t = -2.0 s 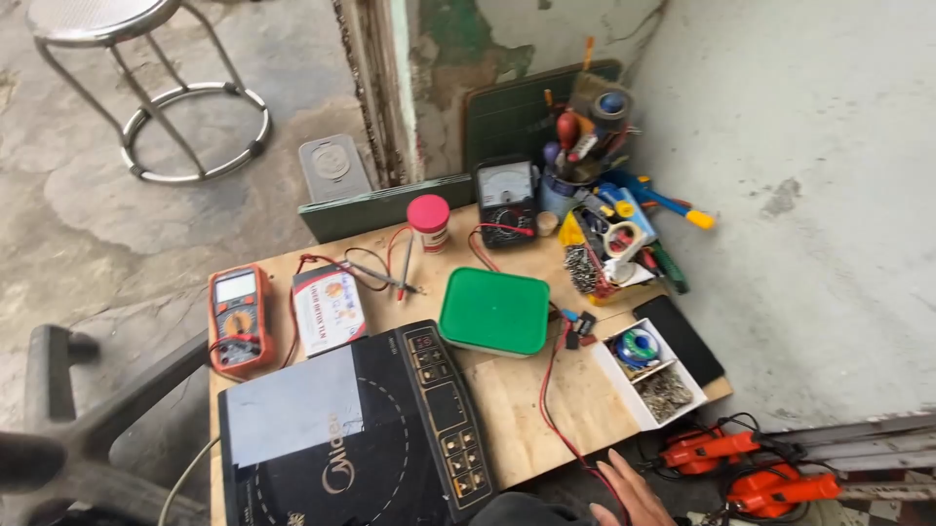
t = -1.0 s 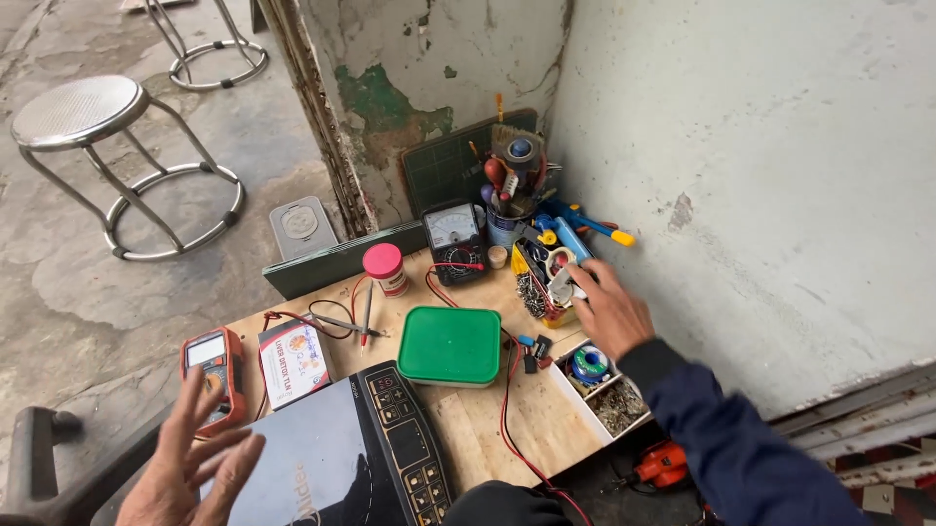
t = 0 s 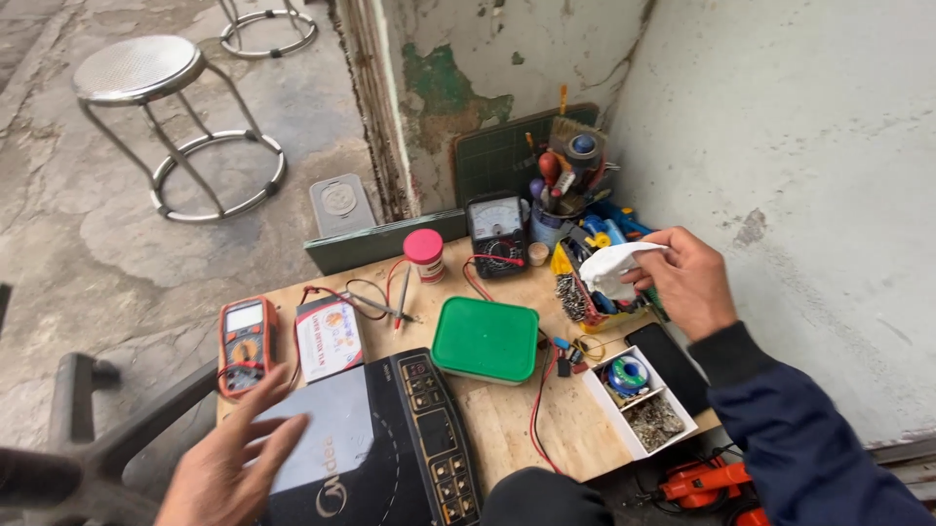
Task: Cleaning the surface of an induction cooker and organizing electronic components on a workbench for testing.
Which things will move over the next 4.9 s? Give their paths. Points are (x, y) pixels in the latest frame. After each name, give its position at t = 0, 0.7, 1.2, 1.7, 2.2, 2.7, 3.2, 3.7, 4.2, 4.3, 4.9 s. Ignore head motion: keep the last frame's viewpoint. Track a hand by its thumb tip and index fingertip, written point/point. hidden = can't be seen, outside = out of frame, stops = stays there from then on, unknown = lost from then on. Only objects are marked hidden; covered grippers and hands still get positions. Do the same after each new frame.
white cleaning tissue: (613, 267) (312, 438) (413, 353) (466, 507) (330, 388) (221, 517) outside (400, 452) (385, 478) outside outside
left hand: (299, 430)/(286, 371) (274, 448)/(302, 439) outside outside outside outside outside outside stops
right hand: (638, 255)/(631, 249) (299, 452)/(268, 444) (421, 357)/(403, 347) outside/(458, 511) (304, 438)/(318, 384) outside outside (407, 484)/(387, 462) (419, 505)/(369, 497) outside outside

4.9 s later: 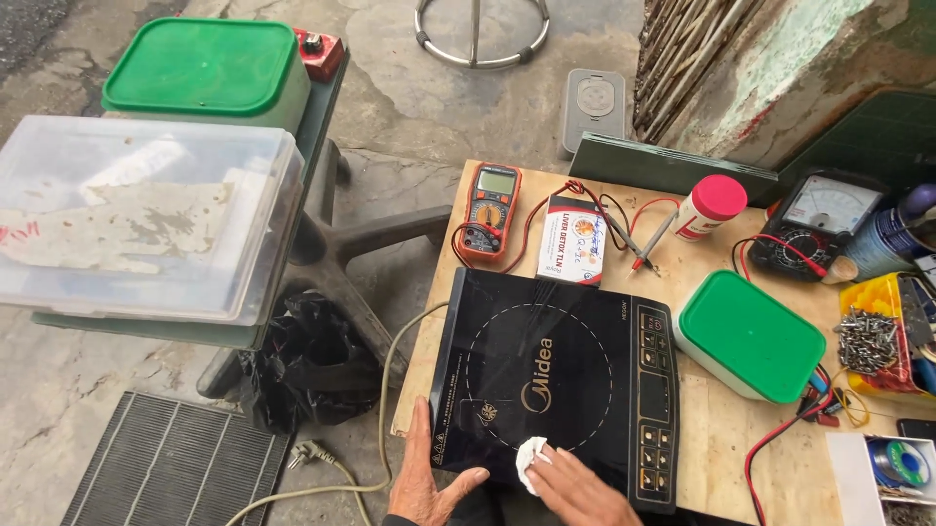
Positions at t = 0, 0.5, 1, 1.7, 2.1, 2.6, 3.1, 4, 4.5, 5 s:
white cleaning tissue: (531, 460) (499, 442) (508, 362) (582, 292) (643, 359) (638, 517) (624, 472) (604, 459) (414, 441) (481, 293)
left hand: (484, 471)/(418, 400) (483, 470)/(419, 399) (485, 470)/(420, 401) (485, 472)/(418, 399) (481, 470)/(417, 398) (480, 471)/(418, 397) (482, 468)/(426, 400) (553, 512)/(563, 469) (412, 468)/(413, 451) (436, 452)/(423, 440)
right hand: (550, 520)/(530, 476) (508, 512)/(495, 458) (539, 401)/(504, 371) (603, 333)/(578, 295) (660, 409)/(640, 365) (646, 524)/(635, 481) (637, 480)/(618, 447) (624, 468)/(617, 446) (424, 451)/(413, 433) (513, 312)/(485, 297)

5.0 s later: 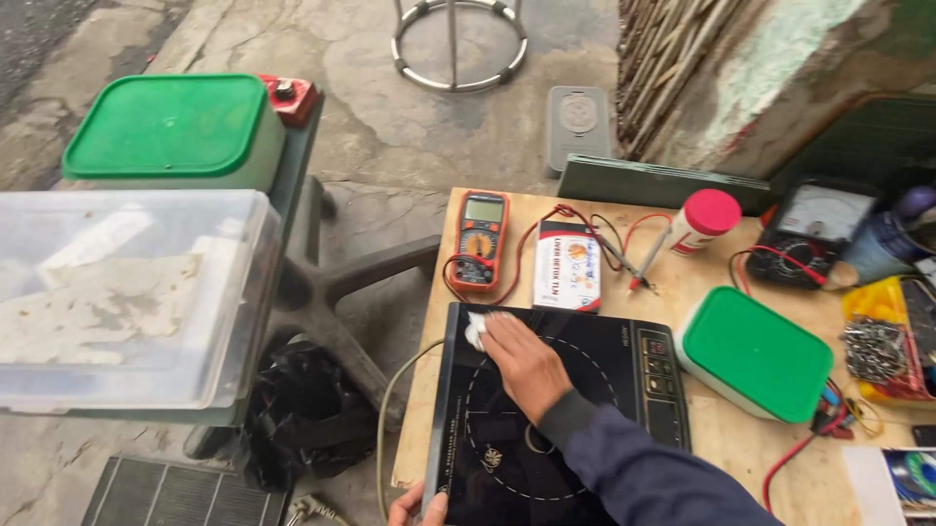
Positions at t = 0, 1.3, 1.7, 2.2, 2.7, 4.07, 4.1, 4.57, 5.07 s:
white cleaning tissue: (477, 330) (652, 355) (629, 392) (453, 478) (558, 425) (632, 318) (631, 322) outside outside
left hand: (442, 498)/(428, 485) (433, 495)/(418, 480) (436, 493)/(422, 479) (409, 487)/(424, 478) (424, 496)/(421, 482) stops
right hand: (511, 347)/(482, 334) (668, 401)/(655, 365) (653, 438)/(630, 399) outside/(444, 492) (541, 474)/(552, 434) (632, 351)/(634, 322) (640, 353)/(637, 327) outside outside/(812, 510)

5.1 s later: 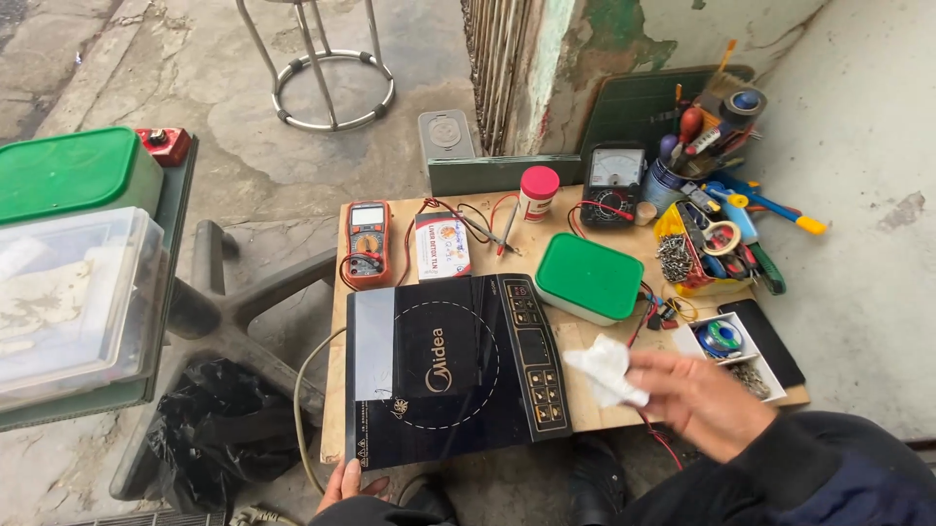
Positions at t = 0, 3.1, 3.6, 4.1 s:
white cleaning tissue: (607, 370) hidden hidden (658, 367)
beige power cord with plug: (298, 424) (311, 516) outside outside
left hand: (354, 462)/(346, 457) (330, 486)/(338, 498) unknown
right hand: (635, 379)/(612, 355) (559, 388)/(559, 374) (562, 388)/(558, 382) (573, 417)/(567, 405)

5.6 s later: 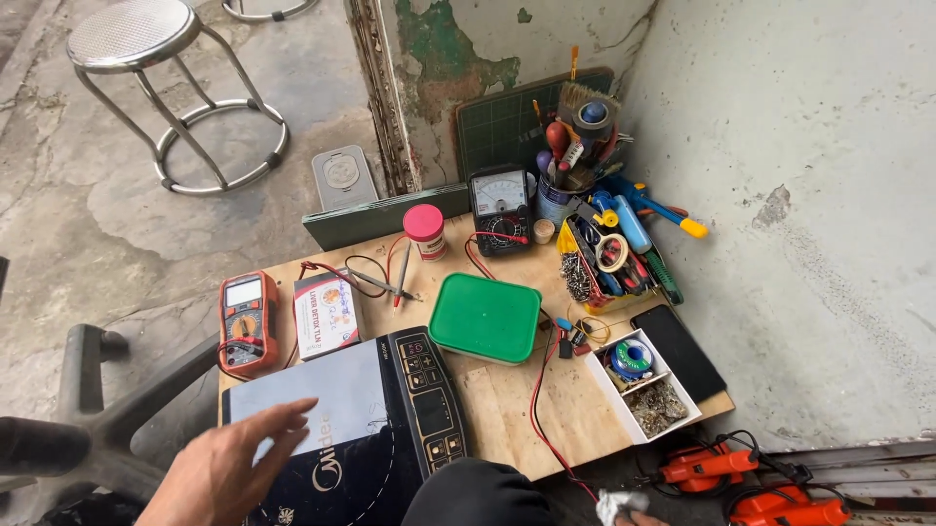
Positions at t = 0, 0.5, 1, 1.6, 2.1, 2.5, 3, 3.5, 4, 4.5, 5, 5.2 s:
green plastic lid: (484, 316) (484, 316) (487, 325) (486, 327) (491, 322) (497, 326) (498, 326) (498, 326) (498, 326) (502, 325) (506, 328) (496, 312)
white plastic tub of electronic components: (483, 332) (483, 332) (486, 342) (485, 340) (489, 336) (495, 339) (497, 338) (497, 338) (497, 338) (501, 336) (507, 339) (498, 324)
left hand: (303, 439)/(312, 404) (330, 447)/(339, 381) (316, 449)/(323, 400) (326, 452)/(334, 397) (326, 457)/(332, 404) (322, 464)/(334, 413) (330, 465)/(342, 422) (319, 448)/(334, 421) (332, 460)/(330, 483) (468, 429)/(452, 397) (500, 353)/(462, 335) (477, 338)/(447, 319)

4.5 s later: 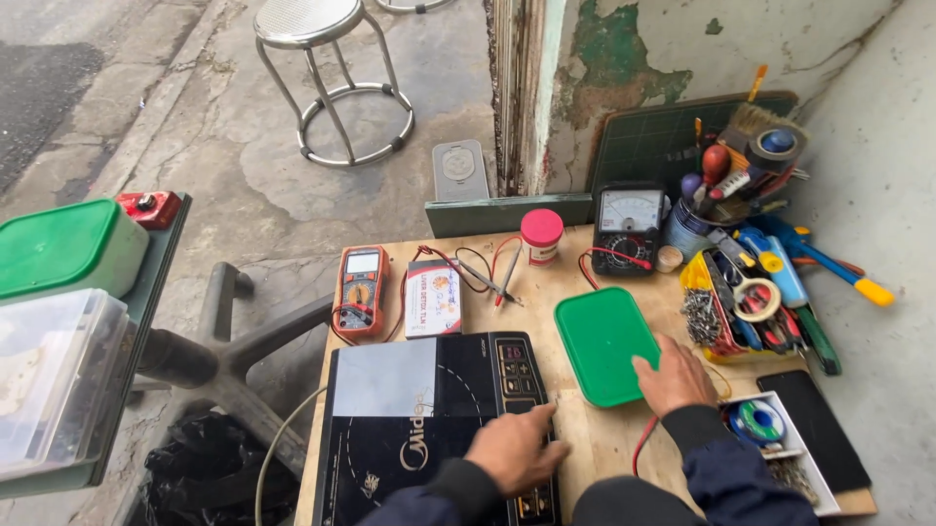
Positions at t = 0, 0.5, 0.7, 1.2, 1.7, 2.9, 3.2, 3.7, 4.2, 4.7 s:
green plastic lid: (608, 345) (613, 349) (612, 331) (459, 395) (426, 423) (413, 414) (332, 431) (345, 459) stops
white plastic tub of electronic components: (604, 357) (612, 361) (610, 343) (459, 407) (429, 434) (463, 422) (431, 423) (445, 428) (439, 421) (446, 426)
left hand: (566, 444)/(549, 407) (604, 374)/(562, 346) (588, 354)/(554, 326) (434, 429)/(400, 403) (441, 472)/(373, 437) (436, 478)/(404, 426) (339, 494)/(357, 486) (360, 504)/outside (423, 488)/(419, 479) (425, 490)/(419, 482)
right hand: (636, 360)/(660, 339) (641, 358)/(661, 351) (639, 351)/(657, 346) (592, 369)/(582, 356) (514, 449)/(504, 443) (497, 458)/(483, 448) (483, 458)/(493, 434) (506, 450)/(518, 420) (467, 453)/(456, 422) (484, 478)/(478, 432)

